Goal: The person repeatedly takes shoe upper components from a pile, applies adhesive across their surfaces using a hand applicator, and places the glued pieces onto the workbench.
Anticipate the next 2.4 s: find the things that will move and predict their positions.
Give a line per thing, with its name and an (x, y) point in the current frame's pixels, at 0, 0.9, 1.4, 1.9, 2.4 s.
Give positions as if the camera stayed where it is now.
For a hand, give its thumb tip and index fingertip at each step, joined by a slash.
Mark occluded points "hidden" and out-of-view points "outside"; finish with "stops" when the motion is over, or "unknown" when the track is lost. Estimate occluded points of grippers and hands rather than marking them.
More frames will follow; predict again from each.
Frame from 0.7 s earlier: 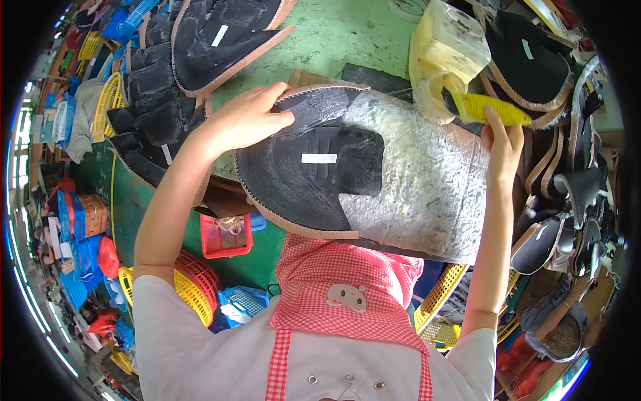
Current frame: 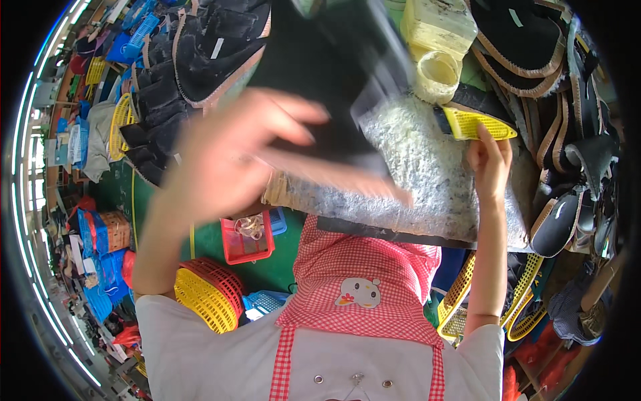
black shoe upper with tan trim: (319, 90) (326, 143) (292, 92) (210, 58) (210, 58)
yellow glue brush: (475, 123) (417, 116) (488, 164) (559, 187) hidden
left hand: (271, 149)/(287, 124) (302, 202)/(337, 191) (241, 126)/(241, 111) (265, 70)/(264, 32) (549, 187)/(560, 195)
right hand: (483, 129)/(481, 130) (424, 119)/(433, 109) (498, 166)/(500, 197) (478, 376)/(465, 385) (510, 365)/(517, 370)

